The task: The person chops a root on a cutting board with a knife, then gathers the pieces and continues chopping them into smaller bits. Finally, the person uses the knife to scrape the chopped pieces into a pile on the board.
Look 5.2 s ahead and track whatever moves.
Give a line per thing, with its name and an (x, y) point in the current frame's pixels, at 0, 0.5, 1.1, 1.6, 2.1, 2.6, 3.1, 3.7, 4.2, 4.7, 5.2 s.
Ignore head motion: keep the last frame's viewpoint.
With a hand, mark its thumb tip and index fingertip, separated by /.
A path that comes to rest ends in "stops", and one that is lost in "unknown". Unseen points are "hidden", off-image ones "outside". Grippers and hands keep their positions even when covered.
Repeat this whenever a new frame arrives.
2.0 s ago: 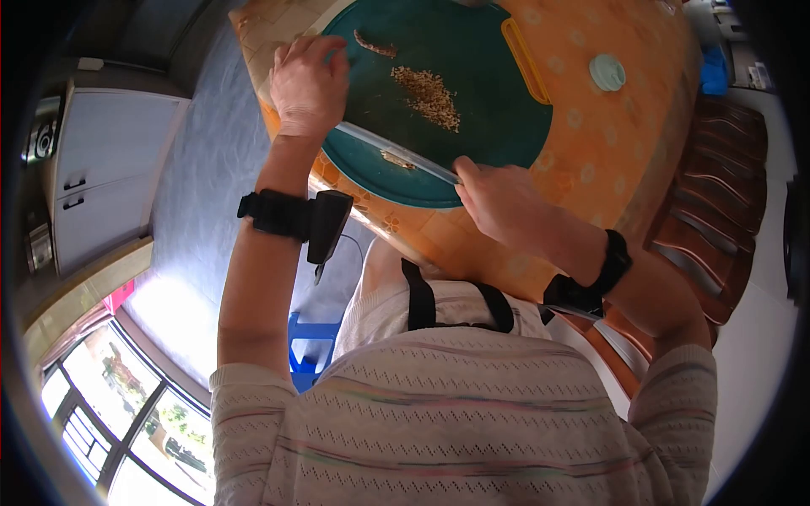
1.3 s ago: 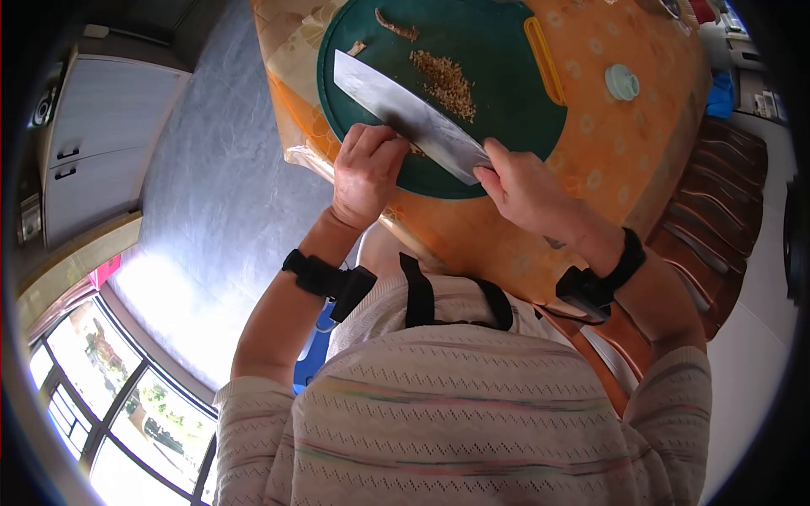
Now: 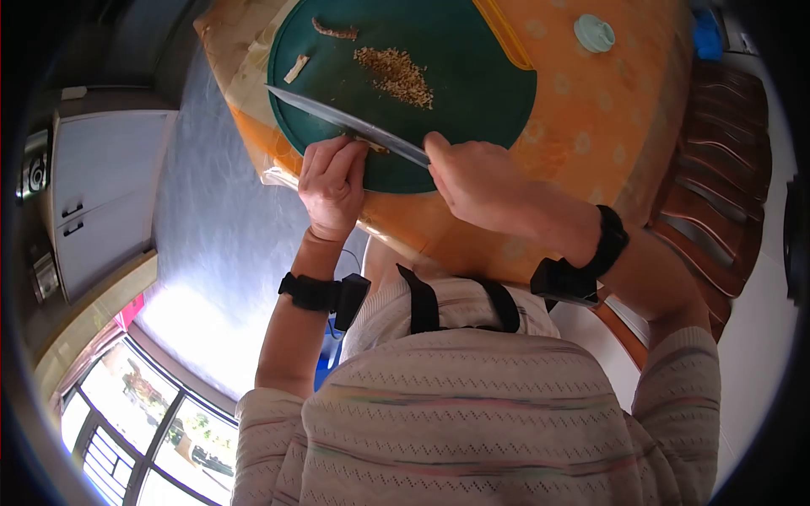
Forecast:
steel cleaver knife: (357, 125) (356, 128) (354, 132) (355, 143) (363, 146) (357, 146) (362, 128) (367, 114) (381, 88) (381, 99) (370, 118)
left hand: (358, 153)/(361, 143) (357, 152)/(361, 144) (358, 156)/(361, 143) (314, 50)/(317, 39) (311, 59)/(317, 48) (309, 64)/(313, 54) (289, 97)/(286, 87) (356, 162)/(362, 147) (351, 151)/(356, 134) (352, 162)/(362, 148) (355, 157)/(358, 147)
right hand: (449, 176)/(445, 165) (456, 175)/(452, 165) (439, 177)/(446, 171) (445, 180)/(442, 170) (440, 188)/(443, 176) (441, 186)/(443, 177) (449, 165)/(449, 158) (442, 143)/(457, 139) (453, 133)/(470, 131) (453, 143)/(469, 139) (446, 155)/(460, 148)

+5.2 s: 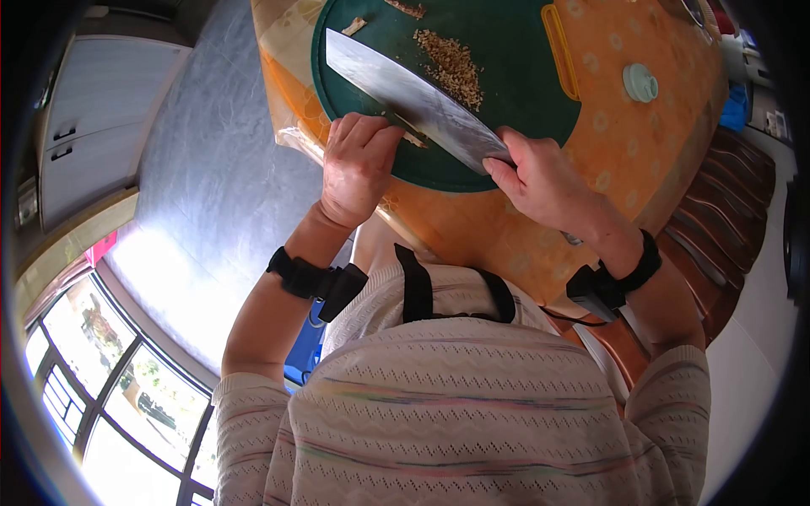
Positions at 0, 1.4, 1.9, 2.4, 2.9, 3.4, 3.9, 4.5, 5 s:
steel cleaver knife: (421, 104) (411, 134) (406, 144) (413, 129) (415, 109) (415, 110) (399, 124) (413, 112) (420, 107)
left hand: (391, 139)/(399, 130) (390, 26)/(394, 11) (392, 33)/(394, 20) (393, 15)/(395, 6) (397, 143)/(404, 133) (388, 149)/(393, 141) (379, 147)/(383, 139) (391, 142)/(396, 132) (397, 142)/(403, 131)
right hand: (489, 163)/(504, 160) (496, 188)/(492, 179) (488, 193)/(489, 185) (475, 173)/(491, 170) (483, 160)/(494, 158) (485, 164)/(497, 163) (479, 171)/(493, 168) (482, 167)/(495, 164) (485, 166)/(499, 165)

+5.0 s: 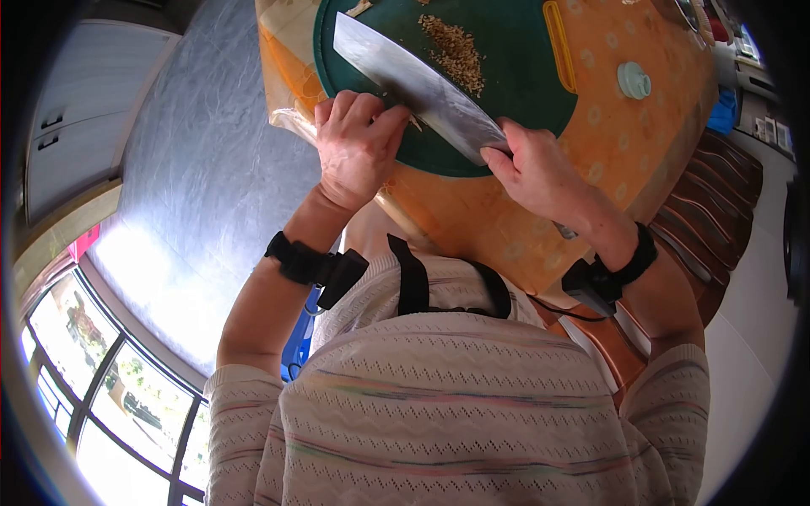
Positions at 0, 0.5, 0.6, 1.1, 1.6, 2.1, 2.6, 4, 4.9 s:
steel cleaver knife: (424, 89) (426, 87) (426, 89) (425, 92) (424, 95) (418, 97) (423, 110) (421, 101) (449, 69)
left hand: (398, 124)/(406, 112) (399, 124)/(404, 113) (397, 124)/(402, 113) (401, 125)/(406, 114) (402, 125)/(407, 115) (401, 124)/(407, 116) outside (400, 128)/(409, 119) (402, 113)/(413, 102)
right hand: (488, 150)/(501, 149) (489, 150)/(504, 151) (489, 151)/(505, 152) (488, 156)/(504, 155) (490, 157)/(503, 157) (489, 157)/(504, 159) (491, 166)/(500, 165) (487, 159)/(498, 157) (500, 145)/(512, 142)

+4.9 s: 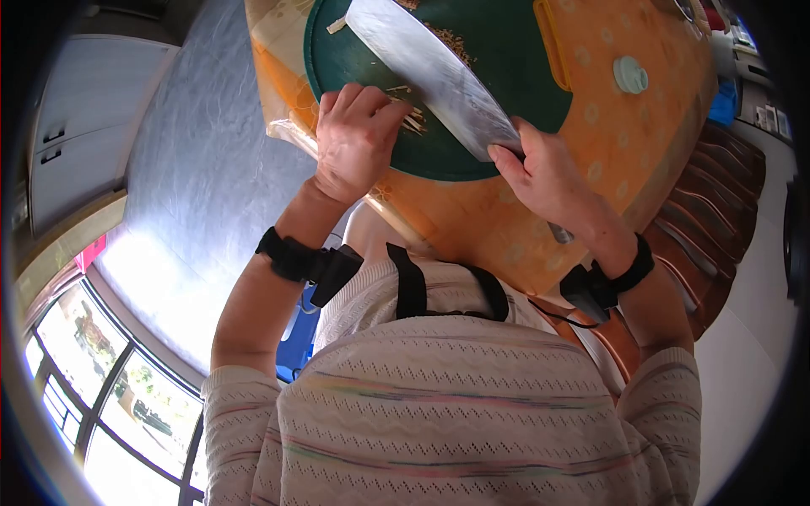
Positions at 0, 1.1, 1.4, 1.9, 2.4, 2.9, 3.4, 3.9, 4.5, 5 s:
steel cleaver knife: (438, 75) (422, 98) (423, 97) (427, 88) (428, 89) (428, 91) (416, 95) (410, 102) (418, 118) (407, 127)
tan root split into thin strips: (410, 119) (395, 128) (399, 119) (408, 115) (406, 113) (409, 129) (409, 131) (410, 131) (407, 118) (407, 118)
left hand: (394, 120)/(404, 110) (379, 126)/(384, 119) (384, 118)/(388, 109) (391, 118)/(399, 105) (389, 115)/(400, 104) (387, 132)/(403, 122) (387, 132)/(395, 120) (389, 131)/(396, 122) (407, 17)/outside (406, 35)/(409, 14)
right hand: (491, 149)/(504, 145) (476, 161)/(490, 159) (480, 161)/(494, 161) (481, 156)/(492, 150) (481, 155)/(491, 149) (481, 155)/(492, 151) (477, 158)/(495, 159) (480, 155)/(496, 155) (478, 164)/(490, 165) (476, 182)/(483, 177)

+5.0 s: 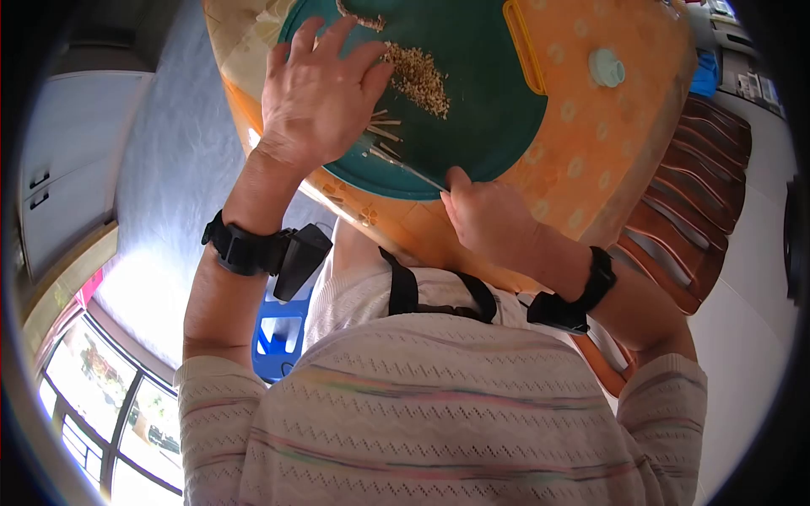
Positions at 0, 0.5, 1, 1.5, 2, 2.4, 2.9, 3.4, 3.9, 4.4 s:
steel cleaver knife: (382, 154) (377, 164) (377, 132) (387, 119) (380, 127) (375, 130) (384, 143) (370, 157) (384, 137) (386, 127)
left hand: (372, 67)/(373, 42) (365, 73)/(365, 53) (362, 160)/(368, 152) (370, 164)/(378, 154) (348, 154)/(351, 146) (347, 152)/(351, 142) (363, 45)/(360, 21) (359, 53)/(363, 28) (336, 62)/(342, 44) (368, 168)/(376, 160)
right hand: (452, 201)/(459, 196) (453, 213)/(455, 206) (450, 178)/(459, 175) (452, 173)/(468, 173) (450, 176)/(463, 173) (447, 179)/(460, 179) (449, 188)/(457, 187) (452, 210)/(452, 200) (444, 181)/(458, 181) (451, 180)/(463, 179)

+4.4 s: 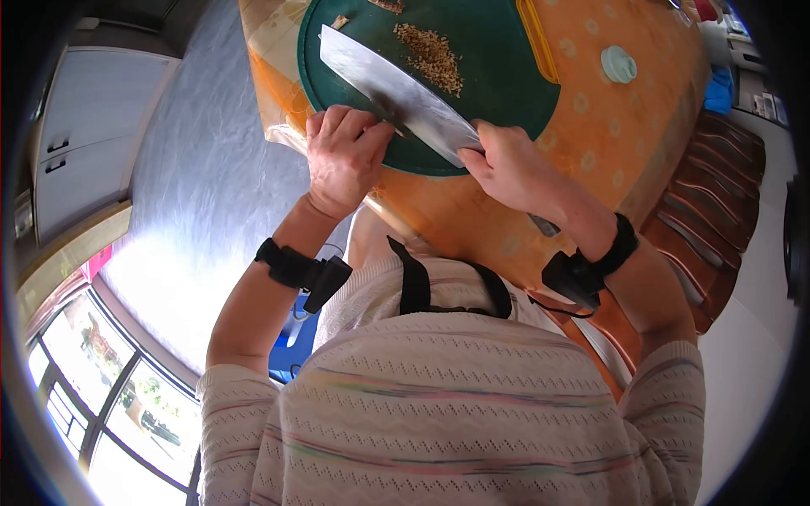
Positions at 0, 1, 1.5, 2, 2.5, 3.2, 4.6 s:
steel cleaver knife: (402, 96) (434, 79) (422, 86) (402, 99) (399, 106) (392, 112) (398, 105)
left hand: (383, 137)/(391, 127) (384, 102)/(394, 95) (370, 136)/(379, 129) (380, 148)/(388, 140) (385, 145)/(392, 135) (372, 129)/(380, 120) (389, 142)/(397, 133)
right hand: (465, 151)/(477, 152) (486, 145)/(496, 143) (475, 149)/(487, 150) (462, 157)/(478, 160) (461, 161)/(476, 161) (460, 165)/(472, 167) (462, 157)/(476, 158)

